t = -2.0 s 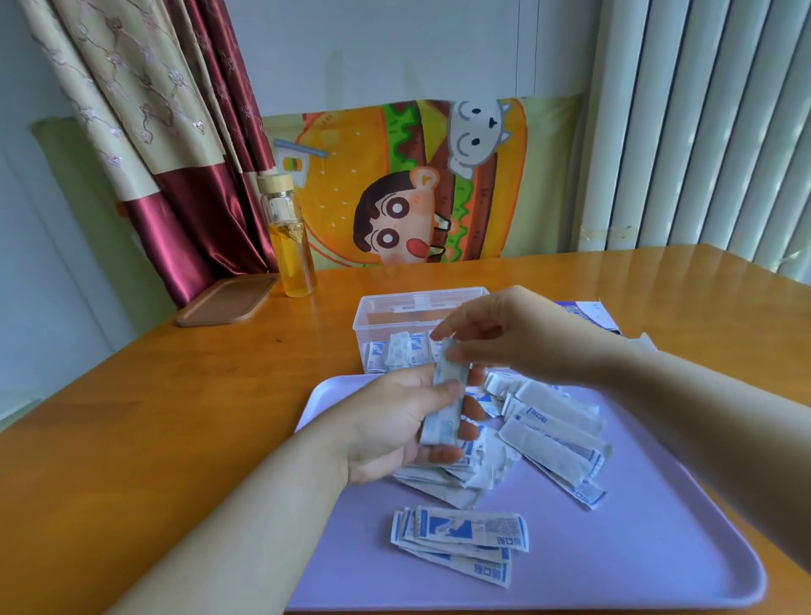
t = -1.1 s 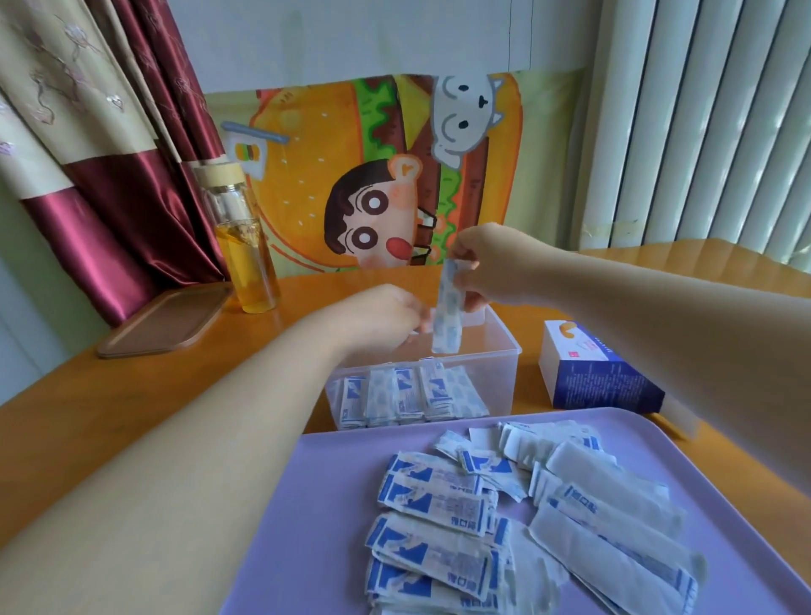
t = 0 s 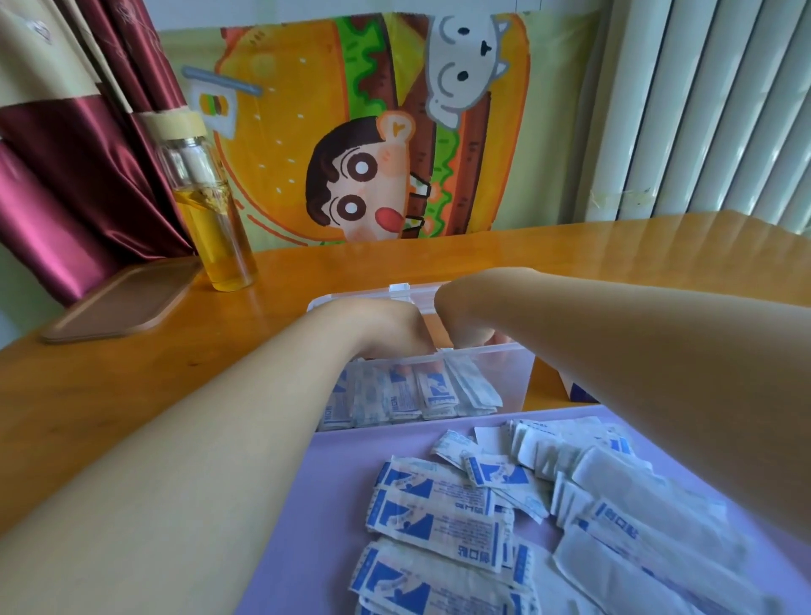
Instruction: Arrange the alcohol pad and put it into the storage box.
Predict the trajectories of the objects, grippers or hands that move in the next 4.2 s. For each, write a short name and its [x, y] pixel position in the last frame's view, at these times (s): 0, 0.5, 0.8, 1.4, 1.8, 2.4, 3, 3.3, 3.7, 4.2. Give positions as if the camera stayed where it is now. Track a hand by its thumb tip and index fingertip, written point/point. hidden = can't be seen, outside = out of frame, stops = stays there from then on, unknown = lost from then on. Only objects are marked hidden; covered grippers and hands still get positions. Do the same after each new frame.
stack of blue-printed alcohol pad packets: outside outside outside outside outside outside outside outside [478, 599] [484, 255]
left hand: [447, 363]/[436, 371] [467, 367]/[444, 377] [456, 359]/[429, 370] [393, 284]/[438, 291] outside outside outside outside outside [499, 259]/[533, 268]
right hand: [461, 327]/[451, 326] [444, 371]/[443, 338] [448, 357]/[445, 345] [456, 292]/[448, 302] outside outside outside outside outside [510, 204]/[521, 205]

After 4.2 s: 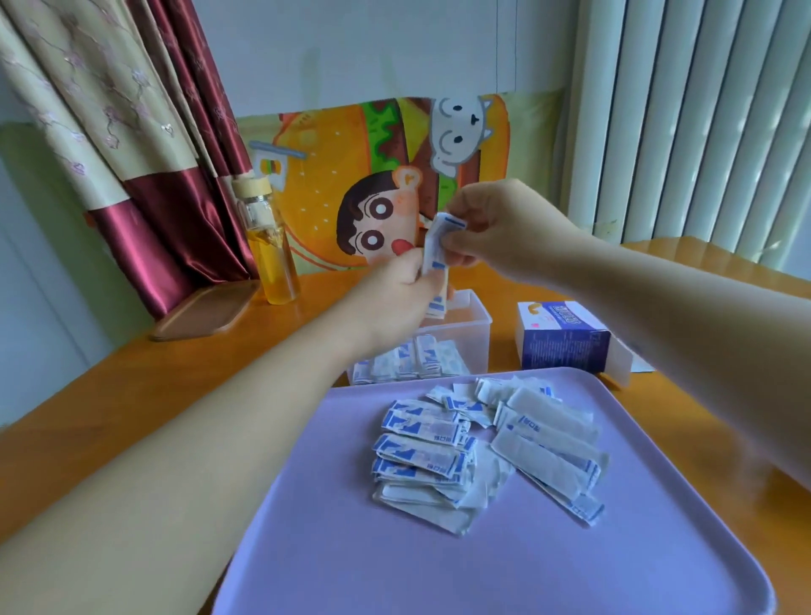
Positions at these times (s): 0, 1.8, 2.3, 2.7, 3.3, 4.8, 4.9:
stack of blue-printed alcohol pad packets: [438, 264] [477, 339] [477, 353] stops
bunch of blue-printed alcohol pad packets: hidden hidden hidden hidden hidden [541, 414] [555, 405]
left hand: [440, 264]/[460, 269] [460, 341]/[467, 341] [462, 339]/[469, 340] [453, 325]/[469, 333] [456, 416]/[473, 406] [491, 446]/[496, 418] [521, 475]/[522, 440]
right hand: [445, 240]/[442, 241] [456, 302]/[457, 293] [453, 310]/[465, 313] [460, 282]/[452, 280] [522, 453]/[530, 436] [539, 425]/[550, 429] [543, 416]/[538, 418]

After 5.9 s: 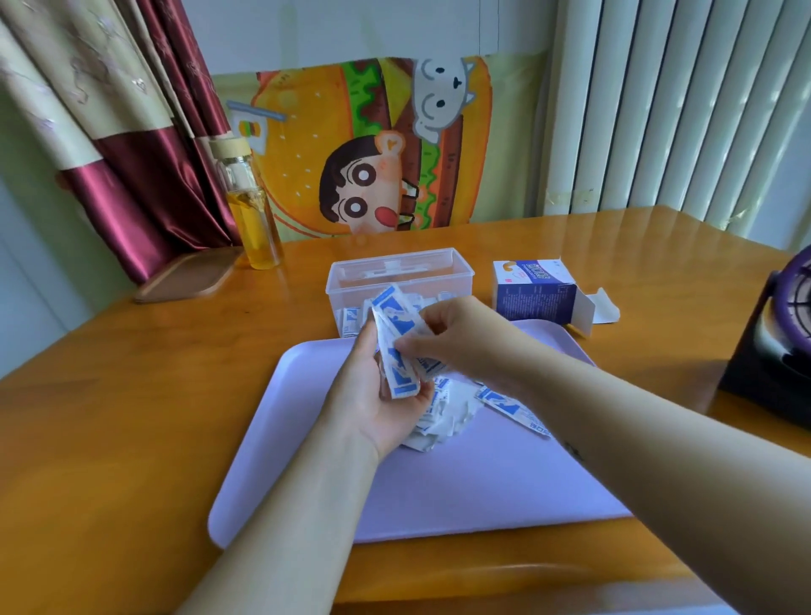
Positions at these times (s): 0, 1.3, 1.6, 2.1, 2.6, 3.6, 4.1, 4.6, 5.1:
bunch of blue-printed alcohol pad packets: [400, 342] [415, 407] [364, 388] [340, 383] [324, 394] [314, 323] [320, 319] [362, 343] [304, 343]
left hand: [386, 312]/[420, 312] [440, 378]/[453, 368] [377, 343]/[388, 335] [360, 342]/[370, 341] [343, 355]/[349, 356] [332, 295]/[339, 289] [330, 287]/[338, 277] [361, 282]/[396, 300] [307, 313]/[319, 306]
right hand: [392, 342]/[412, 353] [408, 478]/[376, 339] [481, 397]/[493, 364] [506, 410]/[509, 398] [521, 379]/[519, 385] [381, 412]/[388, 380] [367, 388]/[417, 380] [370, 319]/[384, 343] [383, 375]/[391, 343]

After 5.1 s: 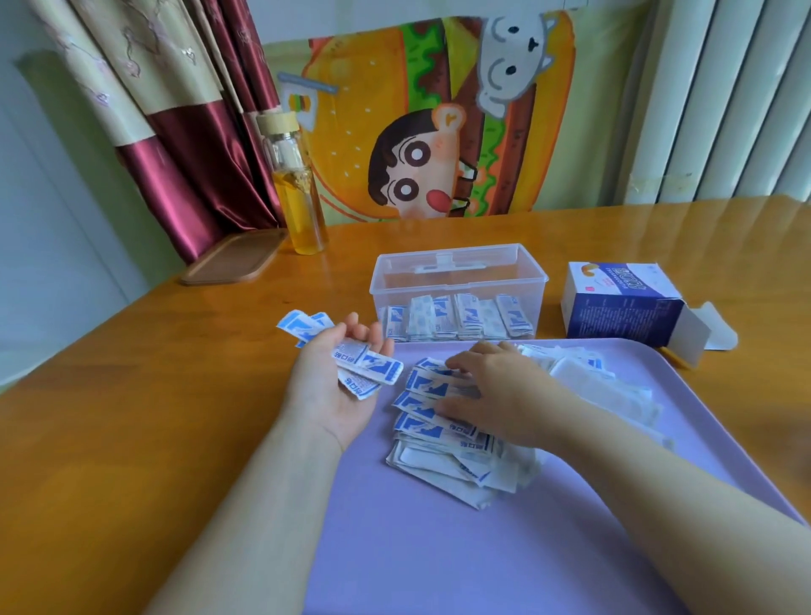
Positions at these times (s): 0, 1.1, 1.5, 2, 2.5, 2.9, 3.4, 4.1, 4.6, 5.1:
bunch of blue-printed alcohol pad packets: [342, 354] [351, 356] [354, 356] [353, 357] [371, 360] [395, 366] [413, 373] [426, 373] [434, 372] [435, 351]
left hand: [348, 318]/[362, 313] [362, 321]/[376, 317] [365, 322]/[378, 319] [367, 324]/[378, 320] [386, 324]/[397, 321] [412, 315]/[433, 331] [441, 349]/[454, 346] [465, 363]/[476, 357] [467, 368]/[479, 364] [453, 370]/[445, 373]
right hand: [431, 397]/[441, 356] [437, 377]/[466, 379] [449, 385]/[462, 379] [465, 360]/[478, 366] [483, 333]/[486, 346] [449, 347]/[449, 354] [413, 460]/[395, 292] [418, 457]/[389, 340] [413, 456]/[392, 307] [438, 351]/[421, 295]

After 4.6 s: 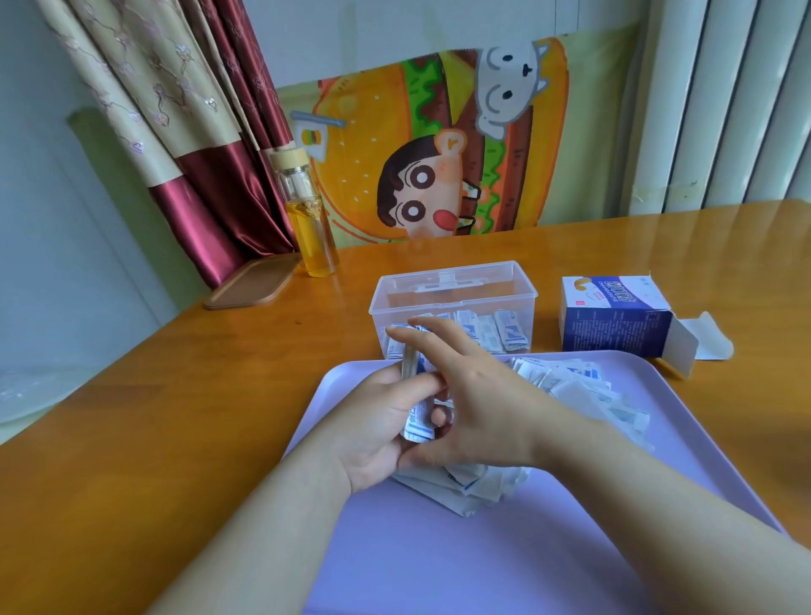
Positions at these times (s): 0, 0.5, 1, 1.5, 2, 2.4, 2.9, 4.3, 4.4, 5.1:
bunch of blue-printed alcohol pad packets: [418, 385] [418, 367] [470, 263] [498, 260] [511, 307] [511, 323] stops
bunch of white alcohol pad packets: hidden hidden [477, 399] [477, 399] [477, 399] [477, 399] [477, 399] [407, 379] [404, 385] [395, 374]
left hand: [451, 381]/[460, 378] [437, 384]/[428, 387] [463, 245]/[475, 254] [490, 262]/[501, 255] [503, 313]/[510, 307] [499, 317]/[504, 314] [478, 283]/[495, 289] [413, 362]/[416, 354] [410, 368]/[413, 361] [400, 362]/[404, 351]
right hand: [399, 464]/[379, 327] [419, 366]/[406, 315] [483, 236]/[471, 223] [507, 234]/[504, 217] [506, 266]/[492, 249] [507, 259]/[493, 252] [516, 319]/[524, 321] [468, 389]/[457, 354] [477, 391]/[471, 361] [485, 412]/[496, 405]

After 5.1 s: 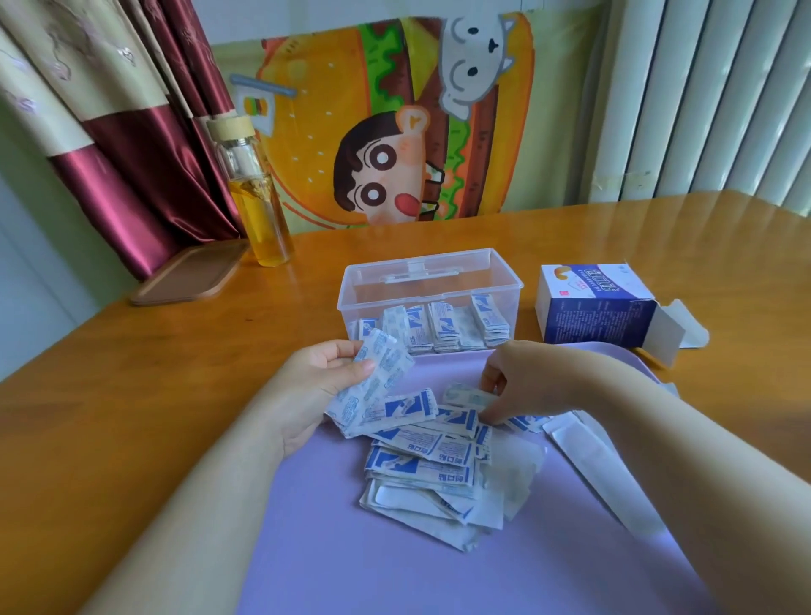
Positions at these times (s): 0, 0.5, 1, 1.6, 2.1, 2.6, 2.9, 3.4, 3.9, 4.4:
bunch of white alcohol pad packets: [370, 378] [356, 358] [425, 366] [392, 370] [356, 381] [343, 378] [357, 382] [339, 424] [339, 408] [316, 448]
single white alcohol pad packet: hidden hidden hidden hidden [502, 403] [501, 395] [432, 339] hidden hidden hidden
left hand: [376, 364]/[380, 352] [363, 338]/[377, 322] [433, 323]/[473, 334] [411, 345]/[431, 332] [382, 342]/[403, 326] [368, 337]/[385, 325] [380, 322]/[397, 328] [355, 366]/[386, 363] [350, 363]/[339, 353] [334, 394]/[340, 380]
right hand: [473, 416]/[482, 406] [461, 350]/[481, 361] [436, 353]/[437, 335] [491, 412]/[475, 394] [499, 411]/[488, 389] [467, 396]/[468, 388] [415, 319]/[416, 296] [419, 374]/[433, 365] [494, 466]/[481, 460] [461, 469]/[438, 458]

